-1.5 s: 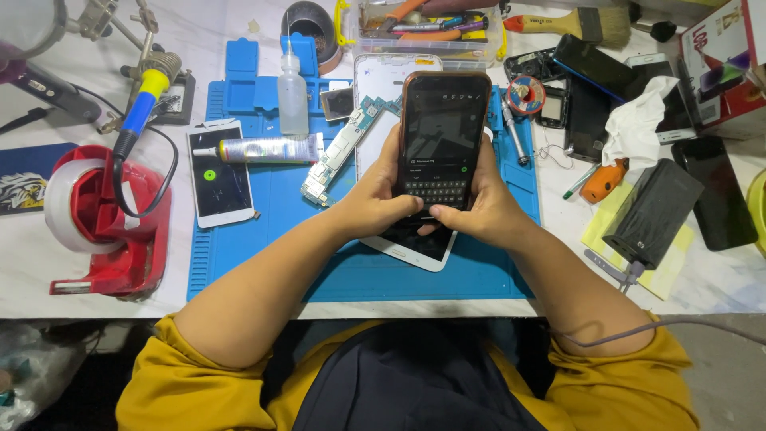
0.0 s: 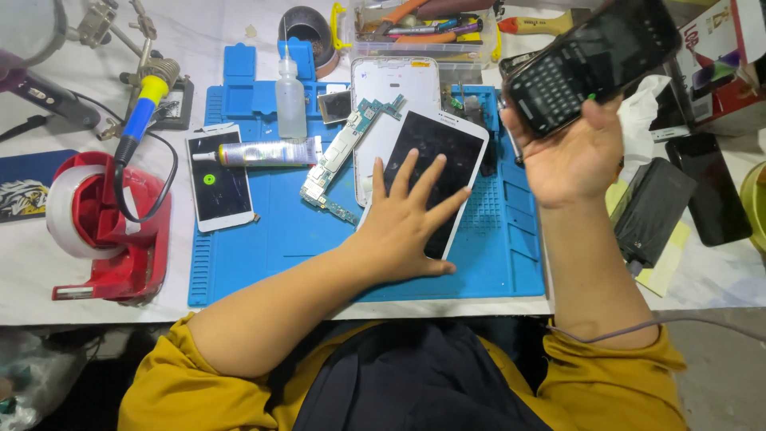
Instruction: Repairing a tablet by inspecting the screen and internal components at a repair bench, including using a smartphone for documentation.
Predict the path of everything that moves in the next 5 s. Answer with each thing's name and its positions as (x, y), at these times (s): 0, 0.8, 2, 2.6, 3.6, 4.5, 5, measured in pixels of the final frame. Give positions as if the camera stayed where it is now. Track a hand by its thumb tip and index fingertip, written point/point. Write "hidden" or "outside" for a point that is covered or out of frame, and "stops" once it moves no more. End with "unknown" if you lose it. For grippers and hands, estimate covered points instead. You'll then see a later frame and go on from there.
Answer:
black smartphone in brown case: (591, 65) (684, 57) (634, 49) (576, 64) (572, 66) (564, 69) (476, 113)
tablet screen assembly with battery: (429, 182) (361, 103) (423, 156) (424, 164) (419, 178) (430, 197) (438, 221)
green tablet circuit board: (342, 146) (342, 146) hidden hidden (372, 115) (375, 128) (388, 131)
left hand: (454, 276)/(470, 190) (299, 118)/(328, 61) (389, 140)/(383, 95) (395, 161)/(386, 116) (357, 159)/(353, 139) (369, 151)/(363, 152) (383, 140)/(388, 111)
right hand: (581, 109)/(586, 62) (678, 82)/(653, 53) (603, 106)/(641, 41) (555, 125)/(601, 51) (551, 124)/(596, 49) (545, 129)/(587, 53) (477, 180)/(494, 100)

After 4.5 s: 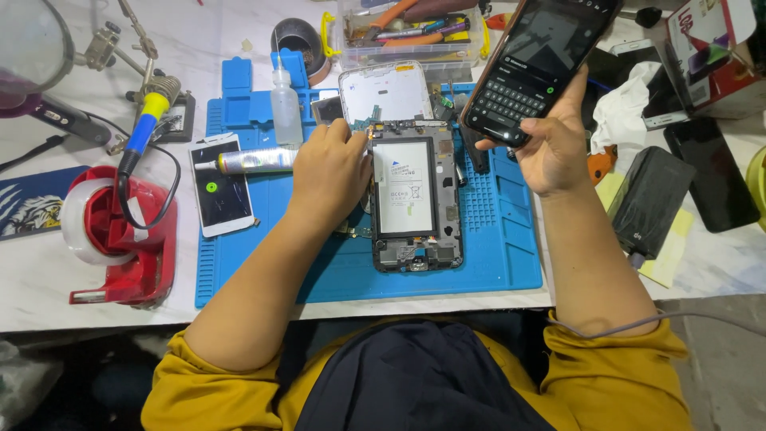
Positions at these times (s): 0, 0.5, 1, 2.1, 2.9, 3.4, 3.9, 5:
black smartphone in brown case: (541, 62) (455, 111) (429, 136) (441, 136) (510, 270) (548, 310) (553, 313) (464, 148)
tablet screen assembly with battery: (415, 195) (414, 234) stops
green tablet circuit board: (363, 132) (373, 134) (344, 172) stops
left hand: (360, 154)/(354, 155) (371, 143)/(374, 114) (400, 162)/(393, 108) (409, 192)/(398, 119) outside/(446, 244) outside/(481, 280) outside/(487, 291) (404, 203)/(421, 100)
right hand: (526, 122)/(563, 45) (460, 177)/(472, 98) (438, 196)/(442, 125) (457, 198)/(457, 109) (544, 375)/(509, 193) (592, 421)/(538, 230) (581, 419)/(547, 237) (463, 229)/(479, 115)

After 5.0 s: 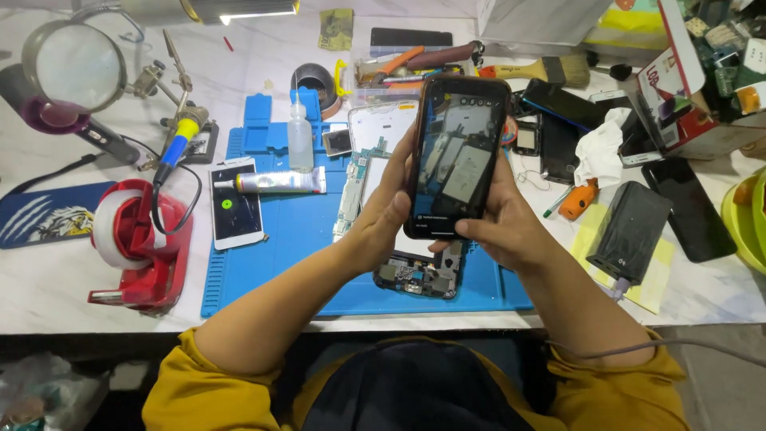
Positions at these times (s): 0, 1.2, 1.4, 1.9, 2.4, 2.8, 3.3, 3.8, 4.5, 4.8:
black smartphone in brown case: (456, 158) (422, 172) stops
left hand: (403, 197)/(420, 118) (411, 207)/(400, 145) (414, 213)/(399, 145) (417, 208)/(397, 137) (402, 218)/(399, 144) (400, 222)/(400, 145) (411, 219)/(406, 141) (413, 209)/(398, 140) (408, 219)/(402, 144) (404, 219)/(399, 142)
right hand: (456, 231)/(469, 134) (426, 220)/(429, 159) (432, 215)/(428, 162) (427, 216)/(429, 161) (434, 223)/(431, 161) (424, 229)/(428, 162) (424, 207)/(431, 163) (420, 222)/(428, 163) (422, 226)/(431, 162) (429, 212)/(432, 163)

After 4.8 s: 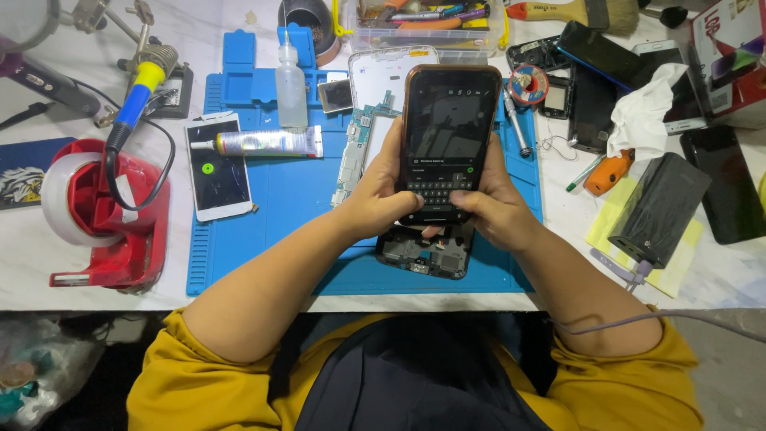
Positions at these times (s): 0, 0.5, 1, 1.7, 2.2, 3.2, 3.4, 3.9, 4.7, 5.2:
black smartphone in brown case: (445, 145) (444, 145) (447, 145) (448, 139) (449, 139) (450, 140) (450, 140) (449, 137) (451, 129) (452, 130)
left hand: (417, 196)/(416, 103) (418, 197)/(416, 104) (416, 199)/(420, 105) (423, 208)/(415, 88) (418, 205)/(418, 93) (421, 207)/(421, 98) (421, 208)/(421, 97) (432, 194)/(420, 90) (427, 153)/(422, 86) (426, 154)/(422, 87)
right hand: (451, 193)/(457, 134) (440, 209)/(452, 134) (444, 199)/(454, 133) (444, 211)/(459, 125) (443, 208)/(457, 128) (450, 183)/(457, 126) (453, 176)/(458, 125) (494, 150)/(457, 125) (510, 149)/(466, 101) (513, 150)/(467, 102)

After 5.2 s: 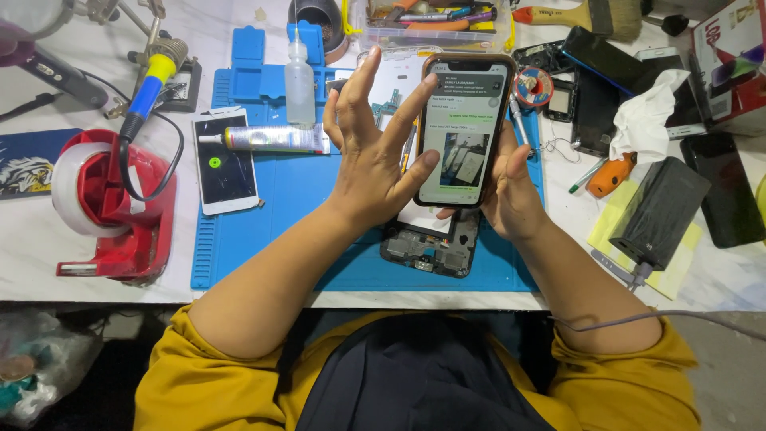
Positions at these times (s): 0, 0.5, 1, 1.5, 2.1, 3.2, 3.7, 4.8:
black smartphone in brown case: (462, 131) (461, 131) (461, 131) (459, 132) (460, 133) (458, 134) (457, 135) (634, 57)
left hand: (436, 154)/(434, 88) (439, 155)/(437, 90) (440, 156)/(437, 91) (442, 158)/(437, 93) (442, 158)/(435, 90) (449, 161)/(450, 103) (447, 162)/(446, 99) (438, 157)/(439, 131)
right hand: (523, 151)/(476, 104) (524, 152)/(477, 104) (523, 152)/(475, 106) (524, 153)/(475, 107) (524, 152)/(474, 106) (522, 153)/(471, 111) (521, 153)/(470, 112) (712, 85)/(666, 15)

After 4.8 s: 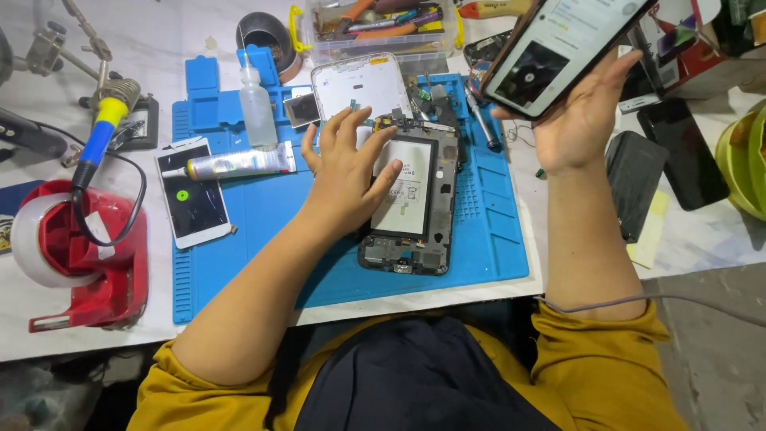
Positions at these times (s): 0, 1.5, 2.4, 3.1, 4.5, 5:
black smartphone in brown case: (563, 43) (594, 35) (589, 36) (592, 43) (599, 44) (599, 44)
left hand: (396, 162)/(395, 135) (397, 165)/(396, 136) (395, 170)/(393, 136) (390, 174)/(393, 139) (364, 166)/(386, 137) (379, 167)/(383, 130)
right hand: (633, 63)/outside (583, 61)/(646, 21) (598, 61)/(639, 16) (642, 58)/(639, 5) (663, 76)/(660, 22) (662, 78)/(651, 13)

